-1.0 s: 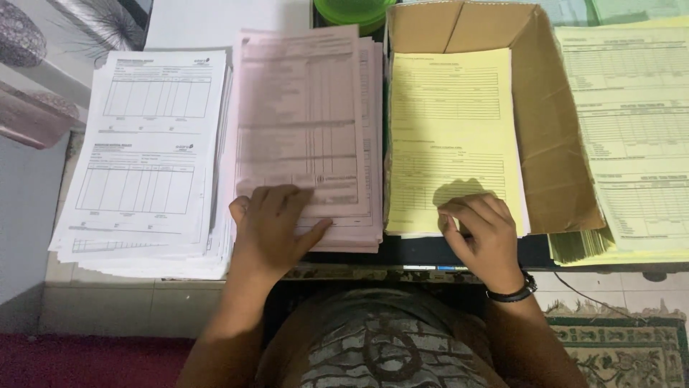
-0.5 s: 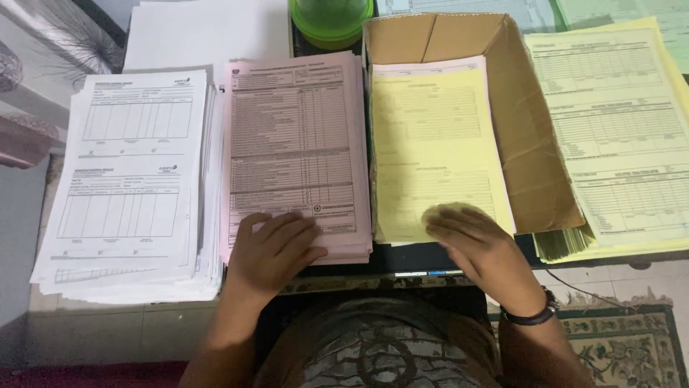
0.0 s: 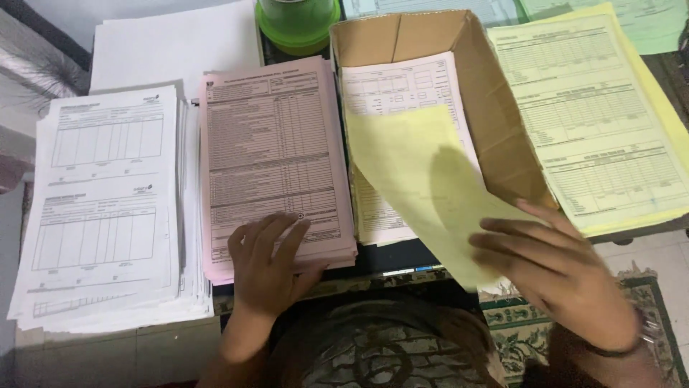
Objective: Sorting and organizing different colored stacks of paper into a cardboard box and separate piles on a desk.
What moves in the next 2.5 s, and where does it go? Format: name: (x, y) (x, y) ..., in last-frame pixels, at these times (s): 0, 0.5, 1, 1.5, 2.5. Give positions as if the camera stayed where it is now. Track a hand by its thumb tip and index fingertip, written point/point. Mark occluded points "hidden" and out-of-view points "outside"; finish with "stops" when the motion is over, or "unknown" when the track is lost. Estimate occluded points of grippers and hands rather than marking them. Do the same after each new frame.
yellow printed form sheet: (436, 192) (636, 106) (617, 121) (617, 124) (599, 127)
right hand: (496, 265)/(478, 254) (677, 187)/(669, 161) (596, 215)/(612, 178) (611, 212)/(616, 182) (656, 183)/outside

